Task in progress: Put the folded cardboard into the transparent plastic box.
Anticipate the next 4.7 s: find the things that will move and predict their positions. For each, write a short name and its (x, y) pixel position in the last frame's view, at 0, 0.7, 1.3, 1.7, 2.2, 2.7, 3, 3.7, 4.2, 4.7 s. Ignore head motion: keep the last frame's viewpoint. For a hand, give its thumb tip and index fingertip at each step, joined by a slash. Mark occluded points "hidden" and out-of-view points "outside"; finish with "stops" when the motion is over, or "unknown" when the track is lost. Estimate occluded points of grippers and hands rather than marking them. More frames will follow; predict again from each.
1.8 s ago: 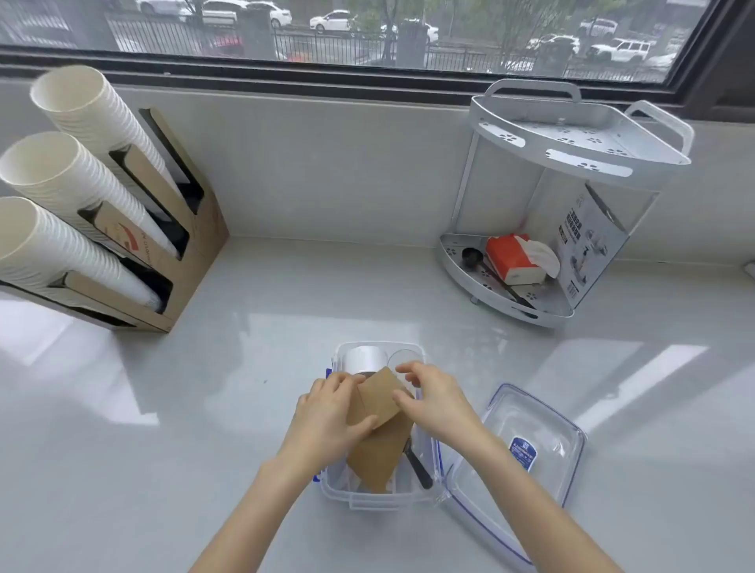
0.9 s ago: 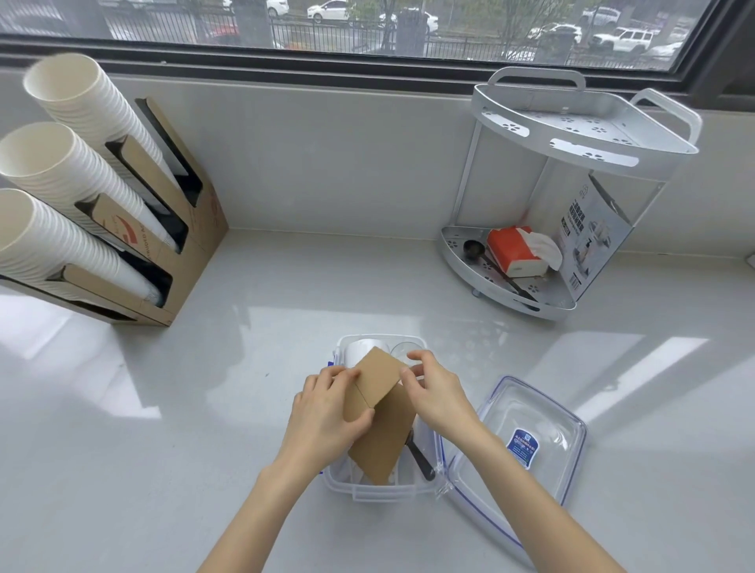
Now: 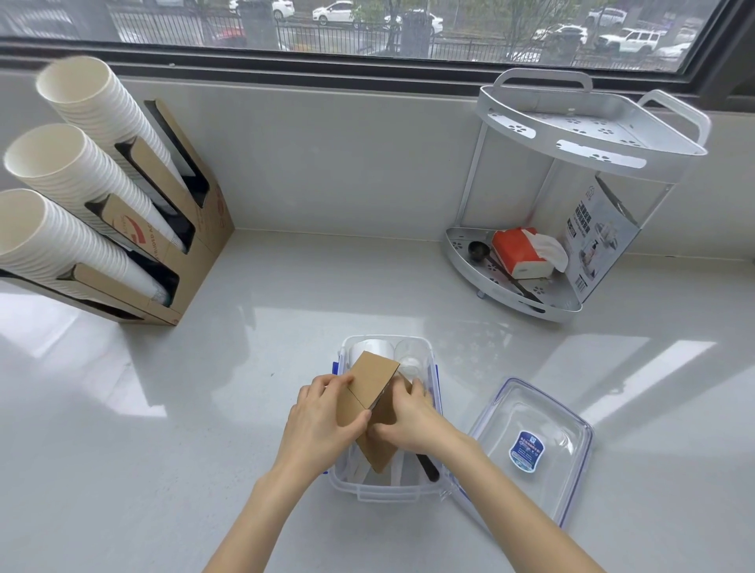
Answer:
folded brown cardboard: (366, 384) (360, 376) (391, 393) (378, 389) (362, 403) (346, 417) (341, 407) stops
folded brown cardboard: (380, 435) (389, 416) hidden hidden hidden hidden hidden hidden hidden hidden
left hand: (366, 401)/(350, 365) (366, 393)/(355, 360) (406, 429)/(394, 373) (389, 404)/(379, 354) (377, 411)/(361, 365) (357, 422)/(351, 388) (347, 416)/(345, 390) (342, 417)/(342, 386) stops
right hand: (370, 425)/(387, 373) (408, 372)/(398, 362) (412, 345)/(397, 369) (388, 355)/(374, 353) (372, 378)/(367, 389) (350, 395)/(348, 412) (351, 391)/(340, 408) (348, 430)/(356, 435) (351, 439)/(357, 457) (354, 438)/(362, 459)

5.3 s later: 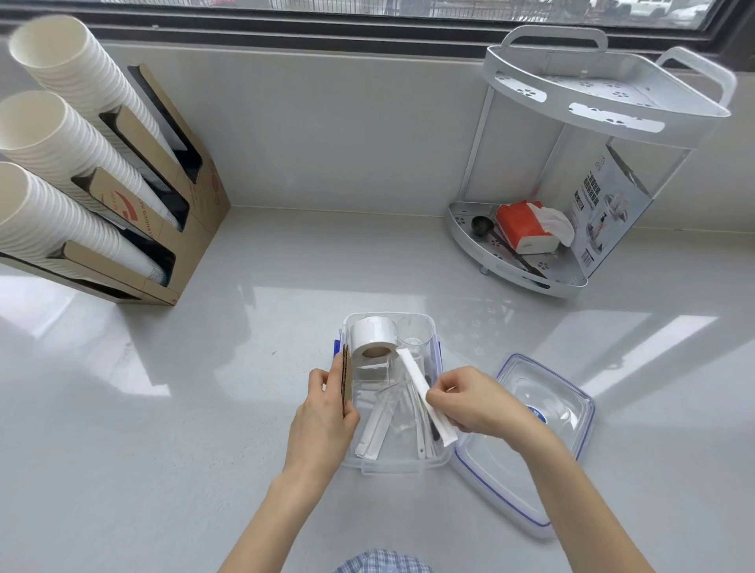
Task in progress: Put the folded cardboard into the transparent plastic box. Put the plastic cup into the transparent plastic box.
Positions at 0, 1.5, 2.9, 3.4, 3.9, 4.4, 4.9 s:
folded brown cardboard: (346, 384) (341, 411) stops
stack of clear plastic cups: (373, 380) (385, 376) (370, 367) (367, 368) (370, 368) (369, 363) (349, 357)
clear plastic cup: (414, 338) (414, 338) hidden (411, 335) (401, 314) (372, 352) hidden
left hand: (343, 397)/(338, 346) (382, 373)/(384, 337) (377, 383)/(362, 348) (375, 383)/(359, 349) (377, 382)/(363, 349) (378, 380)/(363, 347) (358, 370)/(339, 339)
right hand: (432, 396)/(437, 410) (391, 392)/(394, 379) (395, 346)/(385, 341) (419, 342)/(408, 331) (405, 317)/(395, 314) (374, 365)/(362, 363) (398, 352)/(383, 347)

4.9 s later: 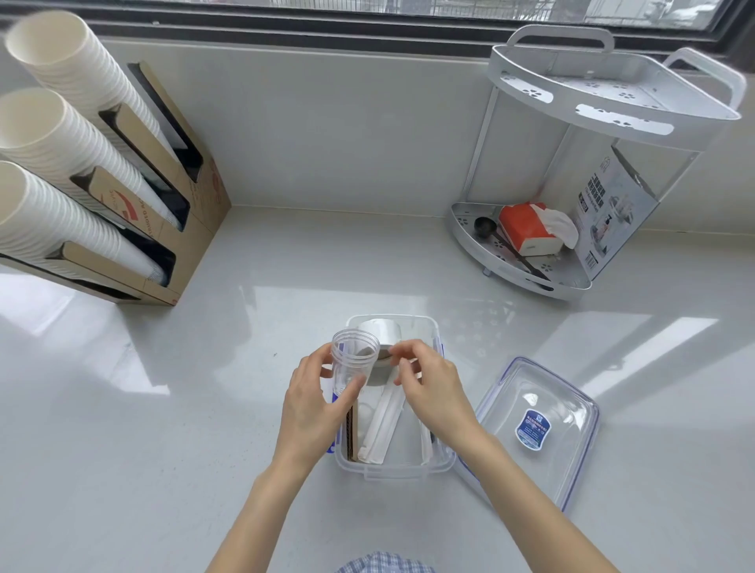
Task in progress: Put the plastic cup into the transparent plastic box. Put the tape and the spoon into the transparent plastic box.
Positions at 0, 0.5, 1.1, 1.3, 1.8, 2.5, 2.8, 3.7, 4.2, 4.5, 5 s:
stack of clear plastic cups: (354, 362) (351, 362) (361, 367) (367, 368) (374, 385) (378, 427) (378, 429) (378, 439) stops
white tape roll: (381, 338) (381, 338) (381, 338) (381, 338) (381, 338) (381, 338) (381, 338) (382, 332) (380, 355) stops
left hand: (362, 374)/(344, 343) (359, 375)/(342, 344) (371, 378)/(346, 339) (380, 378)/(353, 335) (386, 386)/(364, 347) (380, 427)/(378, 408) (372, 417)/(373, 405) (370, 338)/(369, 313) (366, 332)/(369, 320) (358, 343)/(366, 332) (377, 338)/(385, 322)
right hand: (403, 356)/(388, 350) (385, 416)/(386, 412) (392, 379)/(386, 360) (383, 366)/(383, 327) (391, 372)/(386, 364) (380, 406)/(378, 402) (381, 408)/(380, 399) (397, 344)/(399, 324) (394, 343)/(399, 351) (394, 342)/(402, 351) (426, 334)/(418, 324)

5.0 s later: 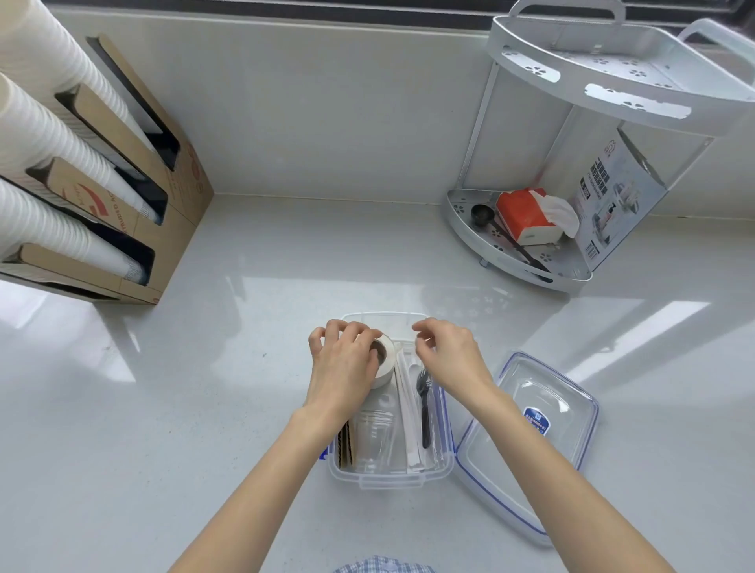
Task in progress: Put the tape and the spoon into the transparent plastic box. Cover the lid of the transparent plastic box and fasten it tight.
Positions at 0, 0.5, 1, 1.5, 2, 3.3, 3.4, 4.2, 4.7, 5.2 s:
clear lid with blue rim: (528, 438) (528, 438) (528, 438) (528, 438) (528, 438) (528, 438) (528, 438) (528, 438) (535, 429) (529, 385)
left hand: (371, 339)/(379, 322) (440, 417)/(435, 379) (409, 420)/(413, 394) (414, 420)/(412, 390) (410, 384)/(407, 354) (369, 377)/(364, 348) (391, 375)/(391, 349) (505, 419)/(489, 408) (522, 416)/(504, 389) (487, 375)/(486, 342)
right hand: (422, 334)/(413, 323) (433, 380)/(432, 347) (436, 383)/(435, 353) (437, 384)/(435, 354) (434, 378)/(436, 350) (495, 388)/(487, 372) (515, 395)/(505, 379) (573, 449)/(587, 455) (580, 441)/(592, 438) (589, 391)/(593, 362)

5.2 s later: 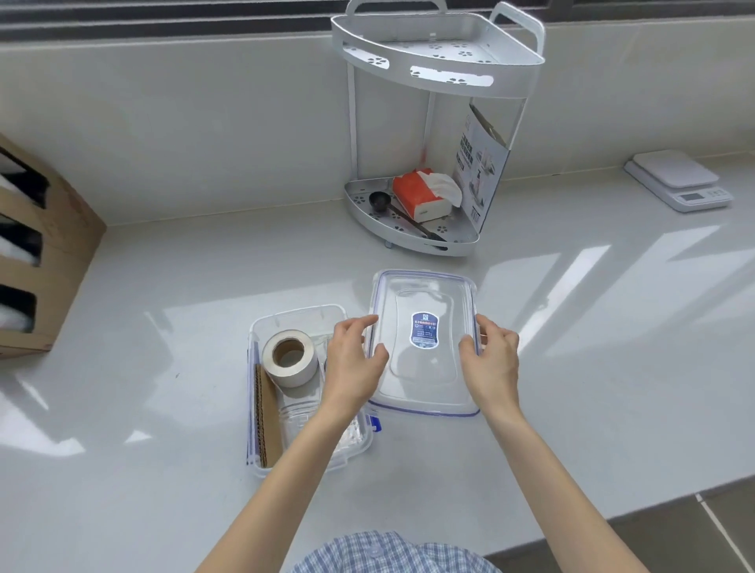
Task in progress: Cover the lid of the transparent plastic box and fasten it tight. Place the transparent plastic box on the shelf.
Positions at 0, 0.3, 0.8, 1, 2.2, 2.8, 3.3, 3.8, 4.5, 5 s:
clear lid with blue rim: (423, 341) (347, 355) (306, 381) (306, 382) (307, 382) (307, 382) (307, 383) (306, 382) (306, 382) (306, 369)
left hand: (380, 340)/(377, 311) (299, 365)/(289, 334) (257, 400)/(245, 368) (258, 401)/(246, 370) (258, 388)/(250, 373) (261, 387)/(244, 370) (258, 388)/(250, 384) (253, 386)/(250, 373) (258, 386)/(243, 376) (257, 376)/(256, 404)
right hand: (470, 334)/(474, 309) (390, 339)/(395, 313) (346, 362)/(347, 332) (345, 363)/(348, 333) (345, 362)/(352, 359) (350, 359)/(352, 361) (348, 359)/(349, 354) (349, 359)/(355, 349) (346, 361)/(357, 345) (349, 362)/(361, 391)

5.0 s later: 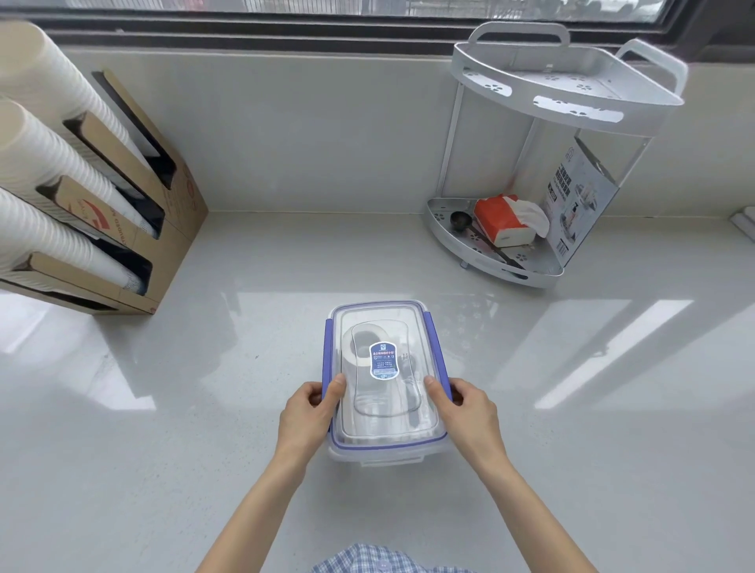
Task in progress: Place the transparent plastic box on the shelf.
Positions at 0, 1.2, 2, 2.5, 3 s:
clear lid with blue rim: (385, 373) (537, 65) outside (589, 2) (582, 20)
transparent plastic box with blue latches: (386, 386) (546, 89) outside (592, 20) (585, 35)
left hand: (341, 371)/(336, 397) (477, 63)/(469, 111) outside/(578, 3) (579, 13)/(565, 40) (572, 36)/(562, 67)
right hand: (428, 374)/(435, 405) (613, 42)/(594, 98) outside outside outside/(625, 5)

